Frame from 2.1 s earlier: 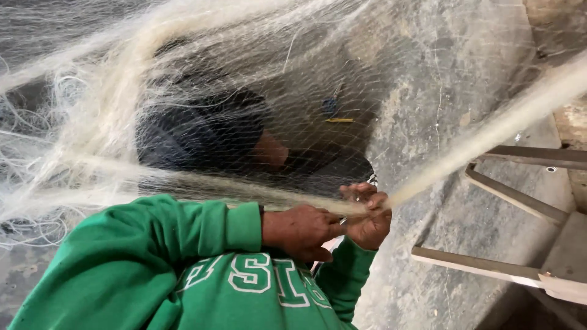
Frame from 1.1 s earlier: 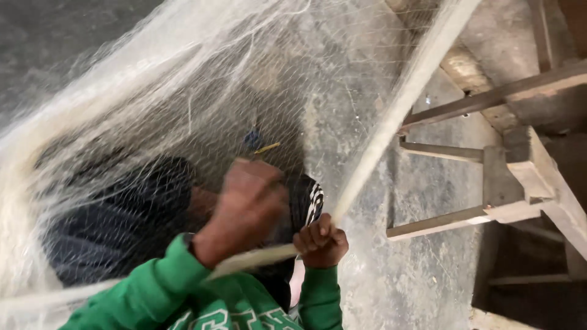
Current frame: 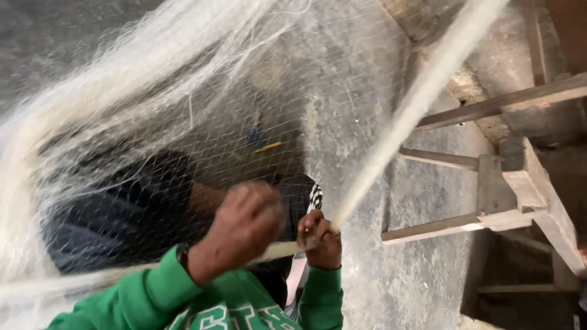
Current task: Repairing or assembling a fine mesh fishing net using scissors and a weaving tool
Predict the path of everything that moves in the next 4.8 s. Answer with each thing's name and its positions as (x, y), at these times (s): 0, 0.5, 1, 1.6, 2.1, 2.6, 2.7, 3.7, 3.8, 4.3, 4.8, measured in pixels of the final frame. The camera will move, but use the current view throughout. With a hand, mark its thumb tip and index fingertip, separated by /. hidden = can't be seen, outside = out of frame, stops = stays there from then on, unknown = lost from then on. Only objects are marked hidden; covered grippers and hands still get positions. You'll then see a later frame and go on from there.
white fine mesh fishing net: (340, 218) (334, 209) (333, 207) (332, 208) (321, 203) (342, 210) (337, 212) (332, 208) (331, 206) (334, 214) (312, 212)
left hand: (280, 219)/(279, 211) (287, 274)/(273, 265) (294, 287)/(290, 272) (241, 185)/(235, 179) (287, 258)/(278, 258) (299, 233)/(289, 237) (271, 186)/(263, 178) (305, 260)/(308, 255) (307, 253)/(311, 244) (247, 182)/(234, 158) (284, 274)/(283, 257)
right hand: (318, 232)/(315, 243) (321, 220)/(315, 229) (324, 224)/(323, 220) (325, 222)/(320, 225) (331, 222)/(296, 202) (331, 221)/(326, 240) (331, 224)/(324, 241) (321, 218)/(317, 232) (323, 217)/(320, 230) (327, 228)/(321, 244) (309, 232)/(290, 215)

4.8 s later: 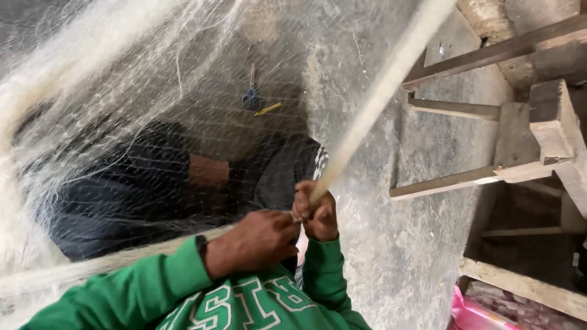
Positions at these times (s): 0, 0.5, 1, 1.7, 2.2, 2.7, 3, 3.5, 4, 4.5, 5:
white fine mesh fishing net: (322, 186) (347, 194) (347, 193) (338, 184) (326, 176) (330, 181) (327, 168) (334, 186) (338, 240) (340, 247) (320, 242)
left hand: (295, 249)/(294, 233) (322, 260)/(322, 250) (311, 231)/(315, 225) (283, 214)/(278, 203) (305, 229)/(308, 221) (254, 162)/(234, 142) (297, 238)/(280, 226) (303, 241)/(307, 194) (309, 260)/(297, 265) (306, 293)/(289, 295) (302, 261)/(293, 259)
right hand: (319, 209)/(299, 190) (339, 209)/(334, 219) (339, 211)/(333, 219) (330, 198)/(324, 208) (313, 185)/(300, 194) (321, 187)/(313, 203) (318, 178)/(304, 180) (324, 197)/(309, 200) (331, 145)/(329, 145) (172, 57)/(168, 59) (279, 168)/(263, 163)

